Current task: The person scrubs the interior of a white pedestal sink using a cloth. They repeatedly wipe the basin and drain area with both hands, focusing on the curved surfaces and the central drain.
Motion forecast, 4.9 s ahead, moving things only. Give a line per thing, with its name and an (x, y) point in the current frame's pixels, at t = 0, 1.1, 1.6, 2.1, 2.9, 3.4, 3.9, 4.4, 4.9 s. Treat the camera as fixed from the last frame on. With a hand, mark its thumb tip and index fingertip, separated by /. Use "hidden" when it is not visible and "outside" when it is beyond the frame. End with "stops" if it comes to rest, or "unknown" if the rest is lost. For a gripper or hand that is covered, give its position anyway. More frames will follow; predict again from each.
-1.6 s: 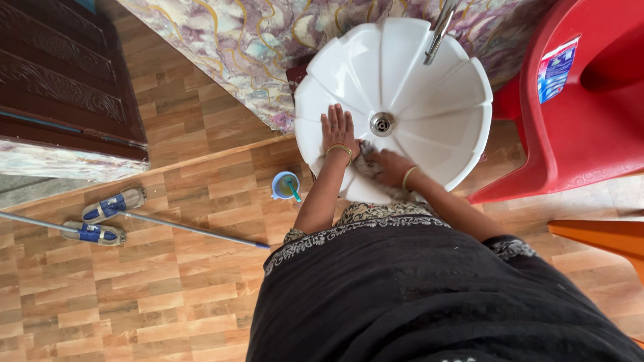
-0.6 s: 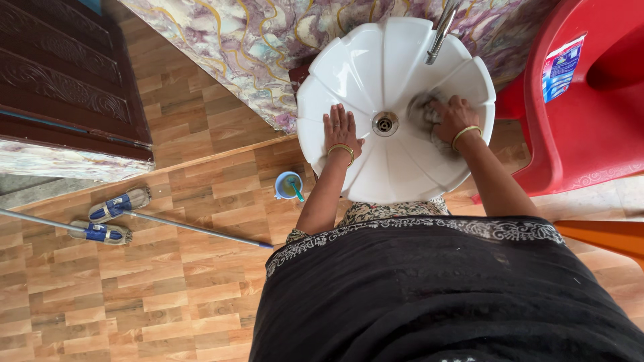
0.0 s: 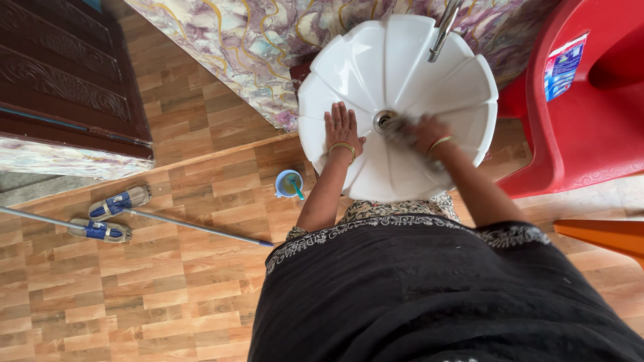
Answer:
grey cleaning cloth: (404, 133) (383, 139) (432, 85) (382, 133) (361, 25) (375, 119) (328, 85) (357, 171) (384, 119)
left hand: (363, 137)/(350, 108) (363, 137)/(349, 109) (364, 139)/(350, 110) (364, 138)/(349, 109) (363, 139)/(349, 109) (363, 138)/(350, 109) (325, 109)/(311, 82) (370, 111)/(363, 98) (381, 134)/(364, 114)
right hand: (413, 142)/(410, 126) (389, 161)/(384, 144) (439, 106)/(438, 91) (397, 149)/(383, 135) (378, 53)/(367, 27) (389, 126)/(388, 124) (337, 113)/(329, 90) (362, 182)/(352, 174) (404, 134)/(393, 121)

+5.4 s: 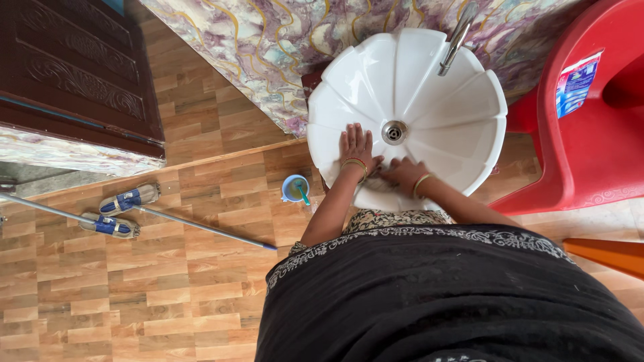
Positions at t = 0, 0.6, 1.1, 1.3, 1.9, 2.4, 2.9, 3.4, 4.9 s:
grey cleaning cloth: (378, 178) (386, 181) (395, 164) (390, 176) (392, 186) (390, 140) (393, 136) (379, 186) (386, 174)
left hand: (384, 156)/(368, 127) (388, 156)/(367, 129) (388, 157)/(368, 128) (388, 158)/(368, 129) (388, 156)/(366, 128) (384, 155)/(366, 127) (380, 156)/(366, 127) (380, 157)/(367, 128) (368, 148)/(370, 127)
right hand: (393, 187)/(376, 176) (399, 200)/(397, 187) (407, 189)/(401, 166) (406, 198)/(401, 181) (409, 205)/(409, 199) (391, 158)/(399, 149) (395, 156)/(397, 144) (399, 205)/(395, 197) (399, 181)/(391, 173)

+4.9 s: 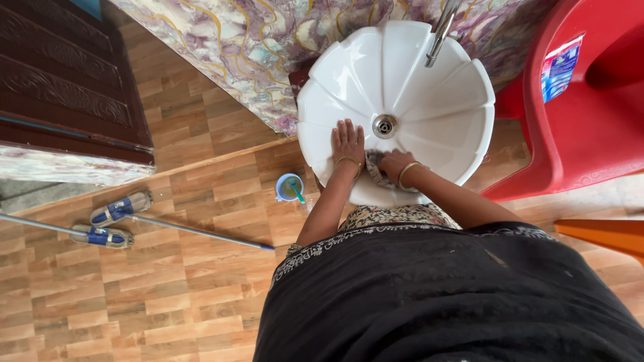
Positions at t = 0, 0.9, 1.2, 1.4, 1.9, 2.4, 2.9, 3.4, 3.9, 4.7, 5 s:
grey cleaning cloth: (378, 167) (390, 129) (406, 188) (399, 169) (394, 171) (381, 117) (377, 80) (398, 91) (406, 84) (424, 87) (406, 122)
left hand: (359, 142)/(360, 120) (383, 151)/(379, 127) (391, 190)/(386, 181) (386, 173)/(385, 165) (375, 170)/(376, 166) (364, 117)/(359, 111) (367, 92)/(368, 89) (385, 105)/(385, 99) (388, 100)/(394, 87) (420, 139)/(422, 100) (407, 153)/(405, 134)
right hand: (391, 173)/(384, 165) (390, 136)/(383, 131) (414, 187)/(398, 186) (402, 176)/(400, 170) (401, 181)/(393, 170) (388, 114)/(380, 100) (385, 84)/(375, 79) (397, 98)/(392, 92) (403, 99)/(398, 81) (427, 101)/(420, 87) (417, 141)/(401, 123)

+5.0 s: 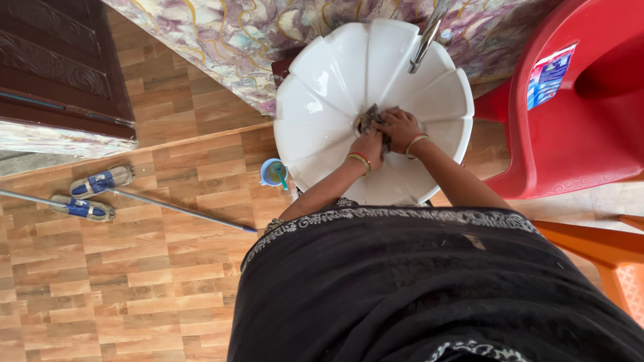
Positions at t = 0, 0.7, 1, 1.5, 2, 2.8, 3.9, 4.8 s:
grey cleaning cloth: (379, 124) (380, 129) (397, 180) (364, 152) (356, 191) (312, 174) (303, 112) (323, 117)
left hand: (379, 155)/(378, 135) (377, 154)/(380, 138) (392, 192)/(378, 177) (357, 155)/(358, 152) (339, 186)/(340, 181) (298, 160)/(298, 157) (333, 160)/(313, 133) (332, 162)/(317, 137)
right hand: (390, 143)/(375, 125) (383, 134)/(381, 132) (397, 178)/(392, 170) (364, 151)/(355, 142) (361, 188)/(351, 180) (318, 172)/(304, 156) (325, 129)/(308, 115) (346, 123)/(331, 119)

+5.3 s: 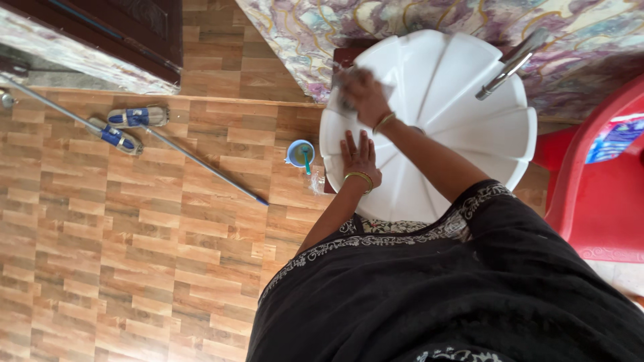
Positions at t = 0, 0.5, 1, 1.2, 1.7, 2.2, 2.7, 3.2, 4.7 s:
grey cleaning cloth: (350, 90) (393, 82) (386, 169) (407, 130) (413, 153) (407, 209) (407, 151) (439, 121) (400, 96)
left hand: (377, 169)/(369, 138) (379, 169)/(373, 146) (387, 145)/(369, 123) (390, 147)/(369, 121) (381, 163)/(373, 121) (381, 164)/(373, 122) stops
right hand: (361, 103)/(342, 93) (403, 102)/(395, 75) (384, 172)/(381, 164) (416, 145)/(407, 129) (426, 162)/(420, 151) (405, 215)/(421, 208) (417, 170)/(410, 152) (449, 138)/(445, 119) (412, 116)/(408, 104)

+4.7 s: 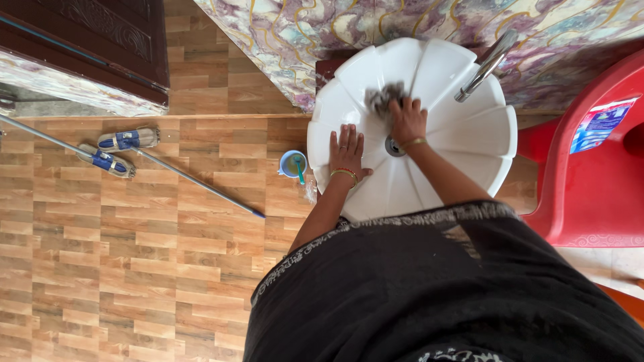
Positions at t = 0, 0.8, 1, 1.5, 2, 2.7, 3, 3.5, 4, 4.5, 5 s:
grey cleaning cloth: (385, 102) (395, 34) (406, 36) (324, 96) (335, 178) (350, 196) (387, 164) (363, 205) (384, 178) (393, 141) (481, 74)
left hand: (372, 171)/(361, 132) (372, 169)/(360, 131) (371, 170)/(360, 132) (372, 170)/(360, 134) (349, 130)/(338, 108) (377, 156)/(356, 129) (377, 165)/(359, 139) (376, 175)/(361, 140) (367, 173)/(360, 138) stops
right hand: (398, 120)/(393, 108) (410, 59)/(401, 30) (404, 70)/(419, 35) (339, 101)/(323, 95) (331, 178)/(327, 166) (357, 211)/(347, 197) (379, 174)/(381, 159) (383, 224)/(368, 208) (394, 204)/(385, 189) (397, 161)/(394, 153) (478, 102)/(480, 80)

